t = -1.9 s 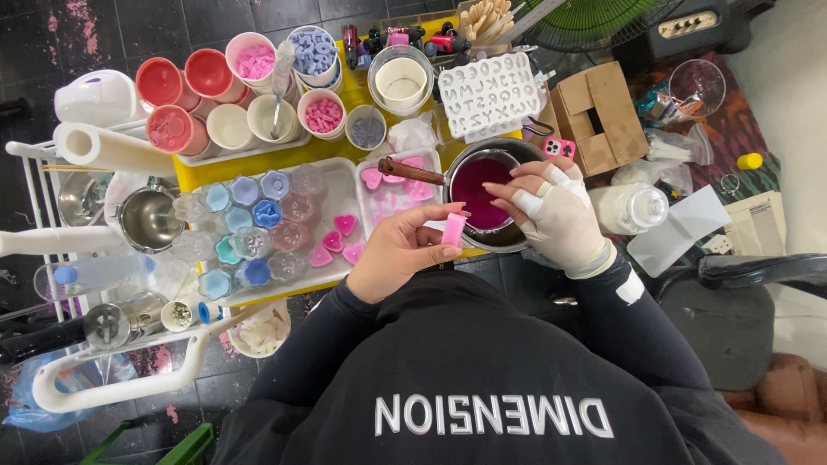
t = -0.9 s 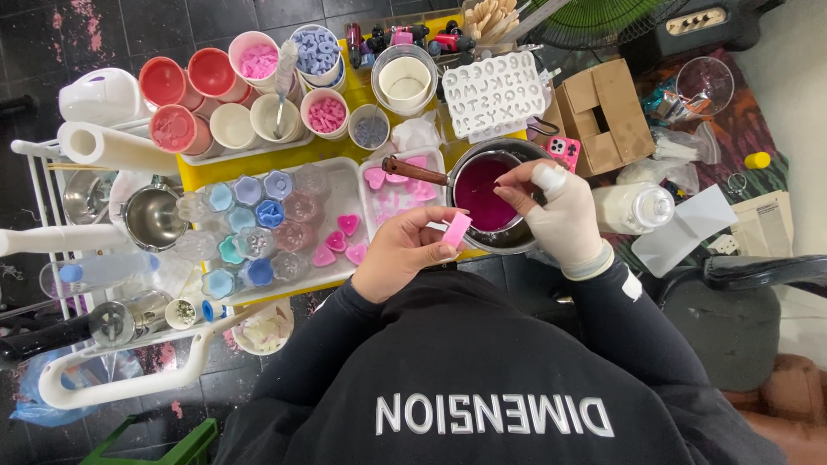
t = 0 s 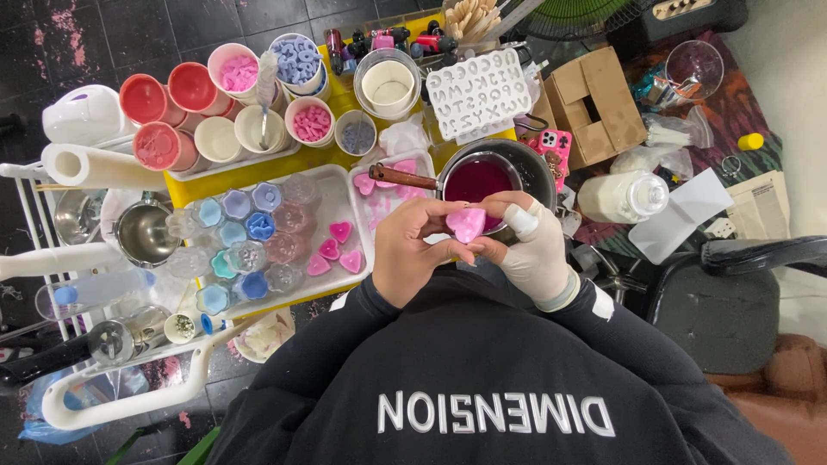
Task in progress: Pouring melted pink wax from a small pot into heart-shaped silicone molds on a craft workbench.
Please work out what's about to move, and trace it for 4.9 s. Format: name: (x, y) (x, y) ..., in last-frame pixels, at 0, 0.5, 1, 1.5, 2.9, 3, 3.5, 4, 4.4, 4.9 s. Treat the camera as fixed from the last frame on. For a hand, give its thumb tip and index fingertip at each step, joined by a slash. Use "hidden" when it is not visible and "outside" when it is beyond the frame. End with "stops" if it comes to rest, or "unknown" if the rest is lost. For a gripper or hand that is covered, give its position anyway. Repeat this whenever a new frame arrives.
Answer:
pink heart-shaped wax candle: (465, 223) (474, 216) (475, 215) (474, 217) (442, 230) stops
left hand: (473, 250)/(461, 206) (475, 236)/(462, 185) (476, 235)/(474, 198) (471, 231)/(474, 200) (429, 234)/(440, 208) (430, 237)/(441, 211) stops
right hand: (466, 249)/(481, 210) (475, 233)/(489, 209) (482, 216)/(491, 206) (496, 204)/(493, 206) (481, 214)/(504, 207) (476, 219)/(502, 206) (482, 207)/(500, 208) (488, 194)/(485, 186) (481, 196)/(493, 179) (479, 199)/(478, 174)

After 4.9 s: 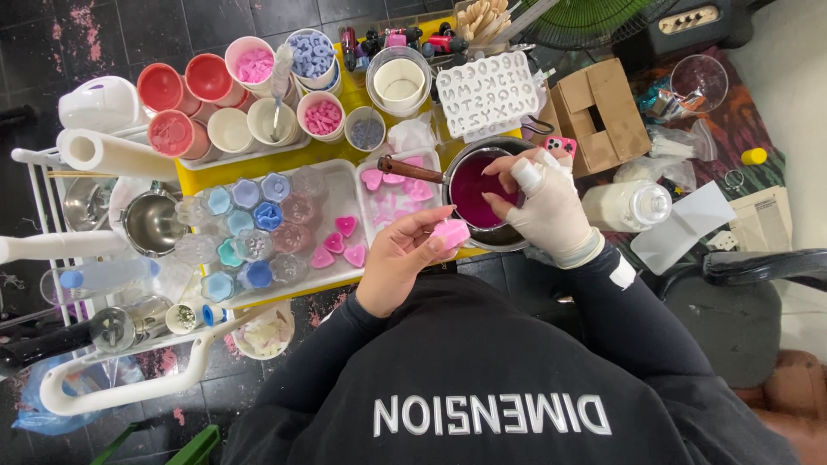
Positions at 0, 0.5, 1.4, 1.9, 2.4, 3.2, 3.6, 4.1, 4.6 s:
right hand: (490, 198)/(490, 172) (495, 191)/(501, 183) (517, 177)/(508, 182) (491, 198)/(500, 191) (497, 182)/(496, 163) (505, 173)/(500, 179) (511, 200)/(505, 183) (574, 168)/(580, 201) (540, 174)/(534, 188)

